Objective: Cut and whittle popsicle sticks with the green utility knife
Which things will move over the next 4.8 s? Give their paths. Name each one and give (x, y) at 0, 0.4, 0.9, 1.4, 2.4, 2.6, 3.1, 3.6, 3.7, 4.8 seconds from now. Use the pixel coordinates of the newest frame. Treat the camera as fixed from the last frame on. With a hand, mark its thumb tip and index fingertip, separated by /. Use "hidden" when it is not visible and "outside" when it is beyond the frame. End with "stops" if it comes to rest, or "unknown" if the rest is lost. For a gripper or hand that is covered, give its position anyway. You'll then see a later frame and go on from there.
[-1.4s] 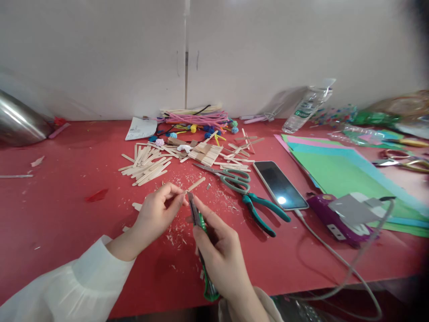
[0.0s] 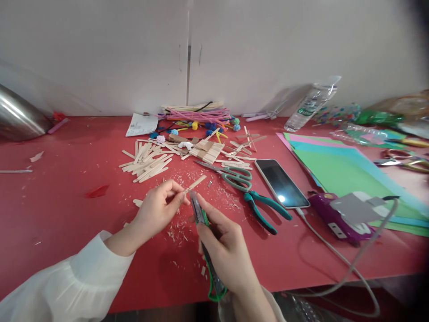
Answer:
green utility knife: (206, 248) (206, 249) (208, 252) (209, 229) (210, 251) stops

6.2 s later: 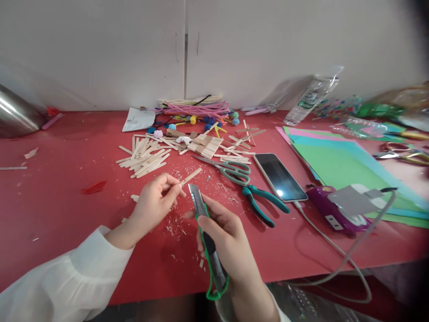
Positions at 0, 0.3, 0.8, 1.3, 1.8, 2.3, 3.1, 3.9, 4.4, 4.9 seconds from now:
green utility knife: (208, 243) (204, 236) (209, 244) (203, 233) (205, 228) (218, 240) (213, 246) (215, 236) (211, 237) (212, 238)
wooden popsicle stick: (188, 179) (191, 181) (193, 181) (192, 185) (192, 186) (189, 182) (195, 185) (183, 175) (192, 183) (190, 182)
left hand: (181, 186)/(179, 190) (182, 187)/(181, 192) (180, 187)/(181, 192) (182, 190)/(181, 195) (183, 193)/(180, 197) (181, 189)/(178, 194) (184, 191)/(182, 196) (177, 181)/(176, 182) (185, 189)/(185, 190) (187, 189)/(182, 192)
right hand: (197, 215)/(191, 193) (193, 220)/(188, 195) (197, 215)/(189, 193) (197, 220)/(189, 197) (198, 224)/(189, 200) (206, 215)/(200, 202) (200, 216)/(194, 197) (206, 213)/(205, 191) (204, 219)/(201, 197) (209, 218)/(206, 198)

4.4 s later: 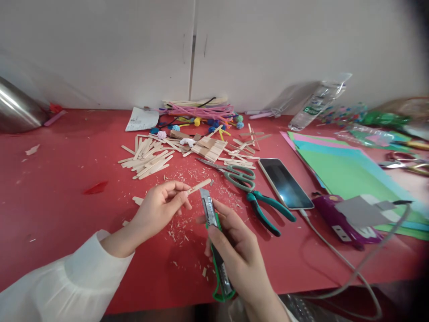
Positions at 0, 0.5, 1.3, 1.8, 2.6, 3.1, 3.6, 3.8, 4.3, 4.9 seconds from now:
green utility knife: (217, 246) (217, 247) (212, 254) (213, 255) (213, 257) (214, 255) (217, 259) (217, 256) (214, 255) (213, 260)
left hand: (190, 193)/(189, 194) (192, 194)/(187, 196) (194, 196)/(192, 199) (194, 196)/(191, 203) (194, 197)/(189, 203) (192, 197)/(190, 201) (192, 198)/(190, 201) (190, 192)/(186, 195) (194, 196)/(191, 200) (193, 196)/(189, 201)

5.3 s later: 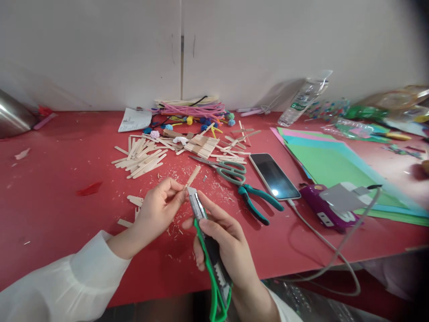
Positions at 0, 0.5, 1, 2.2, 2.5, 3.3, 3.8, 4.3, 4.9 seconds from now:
green utility knife: (210, 249) (202, 248) (206, 250) (200, 245) (203, 249) (200, 246) (200, 247) (213, 252) (202, 246)

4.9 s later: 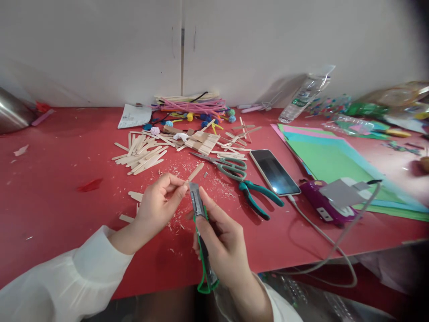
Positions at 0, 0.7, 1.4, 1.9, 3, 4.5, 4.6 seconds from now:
green utility knife: (203, 240) (208, 246) (201, 239) (205, 246) (207, 243) (209, 227) (209, 227)
wooden popsicle stick: (193, 174) (196, 180) (192, 176) (196, 182) (198, 182) (190, 174) (191, 175)
left hand: (187, 186)/(183, 189) (184, 187)/(185, 189) (187, 184)/(184, 187) (184, 186)/(186, 188) (186, 188)/(188, 187) (188, 186)/(192, 189) (189, 187)/(192, 189)

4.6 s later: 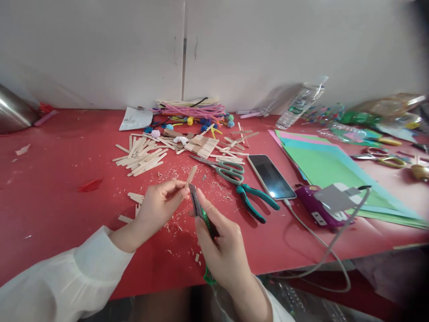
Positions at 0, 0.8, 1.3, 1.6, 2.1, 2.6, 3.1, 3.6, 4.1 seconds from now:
green utility knife: (206, 228) (212, 245) (207, 227) (207, 239) (208, 246) (210, 229) (211, 229) (211, 235) (212, 235)
wooden popsicle stick: (190, 177) (190, 177) (190, 176) (195, 183) (190, 176) (194, 180) (198, 183) (199, 184) (201, 186)

